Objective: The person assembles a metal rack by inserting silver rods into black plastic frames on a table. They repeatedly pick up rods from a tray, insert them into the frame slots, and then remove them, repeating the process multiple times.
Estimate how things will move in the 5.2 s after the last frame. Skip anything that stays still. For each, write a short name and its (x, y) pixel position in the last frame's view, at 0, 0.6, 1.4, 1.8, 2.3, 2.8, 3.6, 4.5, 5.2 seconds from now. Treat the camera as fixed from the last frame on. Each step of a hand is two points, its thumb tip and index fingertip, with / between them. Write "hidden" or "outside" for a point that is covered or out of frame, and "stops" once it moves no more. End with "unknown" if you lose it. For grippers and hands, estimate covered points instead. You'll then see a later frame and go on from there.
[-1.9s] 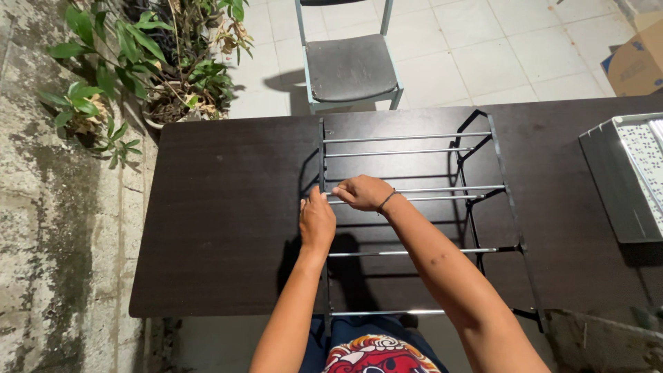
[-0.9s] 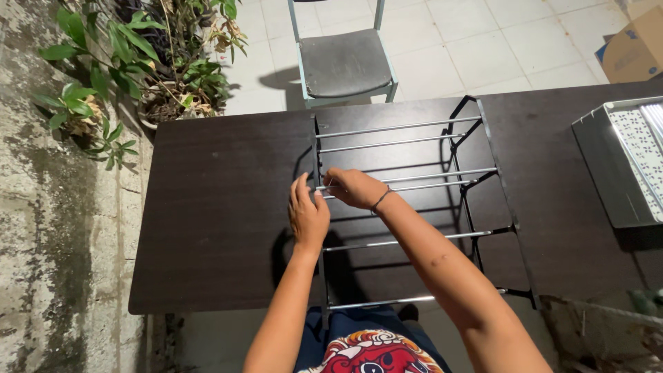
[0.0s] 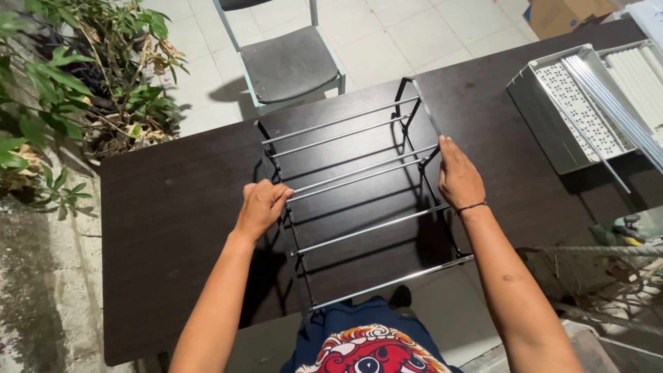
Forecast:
black-framed rack with silver rods: (363, 202) (361, 203) (362, 201) (349, 207) stops
silver metal rod: (363, 171) (357, 173) (357, 188) (387, 249) (525, 268) (596, 253) (611, 175) (576, 151) (581, 131)
left hand: (292, 193)/(288, 196) (293, 200)/(288, 197) (276, 216)/(274, 218) (302, 247)/(298, 250) (466, 230)/(477, 218) (620, 297)/(648, 269) (621, 187)/(628, 161) (591, 149)/(576, 129) (586, 259)/(581, 239)
right hand: (446, 163)/(443, 136) (437, 169)/(440, 136) (431, 171)/(442, 134) (479, 254)/(478, 240) (627, 325)/(629, 319) outside outside/(660, 225) (626, 198)/(628, 182) (628, 247)/(626, 228)

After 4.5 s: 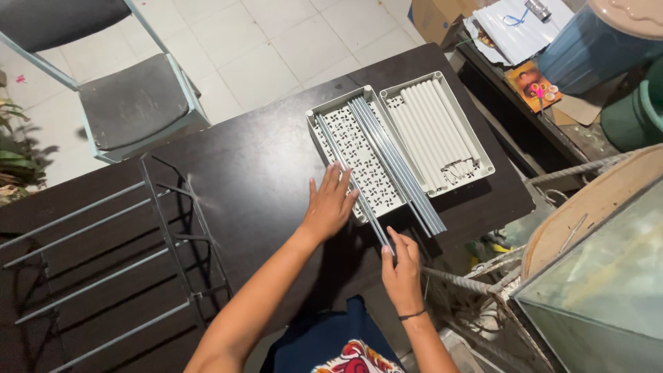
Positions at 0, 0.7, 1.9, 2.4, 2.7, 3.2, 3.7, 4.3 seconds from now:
black-framed rack with silver rods: (104, 280) (104, 280) (92, 303) (93, 293) (72, 299) (112, 277) (112, 277) (136, 276)
silver metal rod: (357, 192) (356, 174) stops
silver metal rod: (67, 217) (67, 217) (67, 217) (67, 217) (67, 217) (112, 201) (128, 201) (111, 205)
left hand: (356, 193)/(347, 170) (282, 352)/(283, 327) outside outside/(16, 361) (6, 298)/outside (24, 243)/(20, 241) (17, 243)/(27, 239) (23, 241)/(56, 235)
right hand: (386, 248)/(389, 229) (331, 331)/(327, 309) (179, 304)/(160, 280) (184, 296)/(173, 271) (97, 276)/(78, 250) (47, 230)/(56, 226) (57, 224)/(85, 226) (25, 236)/(41, 232)

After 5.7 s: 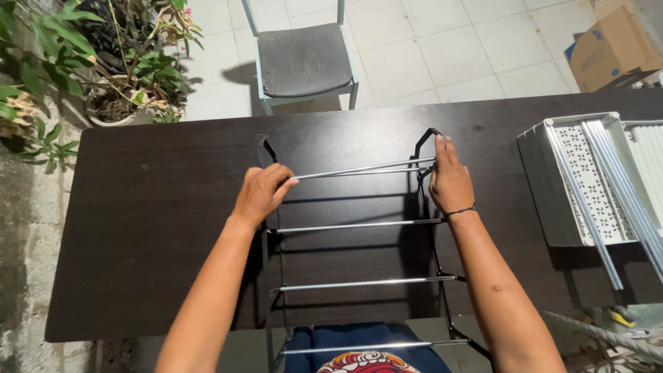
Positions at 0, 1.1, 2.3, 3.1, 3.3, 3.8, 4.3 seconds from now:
silver metal rod: (363, 169) (351, 164) (384, 297) (625, 227) (600, 218) (567, 201) (603, 193)
left hand: (297, 182)/(286, 180) (280, 176)/(267, 184) (302, 273)/(322, 259) (616, 254)/(627, 223) (606, 223)/(600, 197) (579, 200)/(561, 182) (630, 215)/(613, 186)
right hand: (437, 168)/(440, 136) (441, 169)/(447, 135) (461, 332)/(468, 320) (643, 300)/(643, 290) (622, 270)/(623, 258) (592, 246)/(592, 237) (611, 251)/(624, 237)

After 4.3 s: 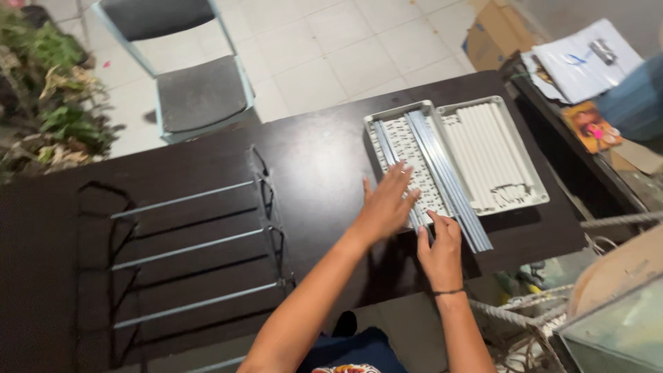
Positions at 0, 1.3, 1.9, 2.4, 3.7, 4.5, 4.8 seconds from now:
black-framed rack with silver rods: (189, 269) (202, 264) (198, 270) (195, 272) (193, 270) (243, 270) (244, 270)
silver metal rod: (401, 176) (415, 180) stops
silver metal rod: (183, 199) (182, 198) (184, 204) (186, 206) (159, 203) (166, 204) (166, 201)
left hand: (416, 193)/(408, 167) (262, 179)/(259, 179) (262, 186)/(258, 185) (261, 195)/(260, 195) (226, 194)/(221, 180) (121, 207)/(136, 208) (123, 203)/(138, 204)
right hand: (422, 229)/(430, 213) (262, 169)/(268, 168) (264, 175)/(269, 175) (257, 186)/(260, 181) (230, 189)/(229, 179) (222, 197)/(232, 203) (215, 199)/(223, 195)

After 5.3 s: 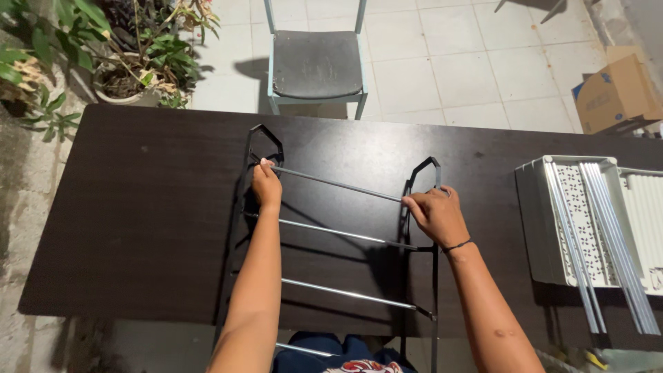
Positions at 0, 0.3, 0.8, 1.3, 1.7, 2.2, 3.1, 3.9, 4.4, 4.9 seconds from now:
silver metal rod: (342, 185) (361, 190) (437, 222) (537, 282) (605, 298) (592, 258) (604, 257) (604, 257) hidden hidden
left hand: (263, 158)/(271, 164) (261, 153)/(266, 159) (345, 187)/(332, 163) (496, 197)/(486, 166) (586, 229)/(572, 190) (580, 230)/(574, 204) (590, 239)/(586, 217) (395, 242)/(396, 227) (419, 241)/(419, 235) (415, 244)/(413, 241)
right hand: (405, 200)/(408, 205) (423, 206)/(426, 201) (507, 286)/(510, 281) (574, 370)/(582, 365) (636, 372)/(645, 372) (625, 313)/(625, 312) (632, 325)/(641, 316) (447, 270)/(470, 239) (409, 263)/(427, 251) (424, 241)/(423, 237)

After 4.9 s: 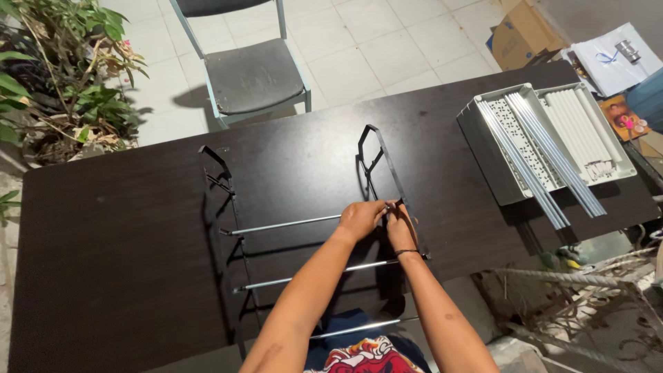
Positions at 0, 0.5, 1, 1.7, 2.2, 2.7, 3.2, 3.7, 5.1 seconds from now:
black-framed rack with silver rods: (316, 249) (313, 260) (312, 262) (324, 253) (325, 256) (327, 253) (333, 245) (334, 242) (318, 253)
silver metal rod: (308, 221) (305, 232) (304, 233) (323, 227) (318, 231) (317, 233) (327, 224) (335, 221) (307, 236)
left hand: (384, 211)/(382, 210) (381, 212)/(377, 212) (381, 209)/(376, 216) (357, 221)/(352, 219) (334, 233)/(332, 222) (227, 252)/(227, 249) (243, 226)/(247, 225) (246, 216)/(248, 218) (231, 204)/(234, 211)
right hand: (392, 207)/(390, 204) (388, 206)/(387, 204) (388, 207)/(387, 204) (401, 200)/(409, 202) (409, 210)/(401, 205) (403, 213)/(395, 216) (414, 216)/(404, 213) (406, 216)/(397, 214) (378, 259)/(378, 255)

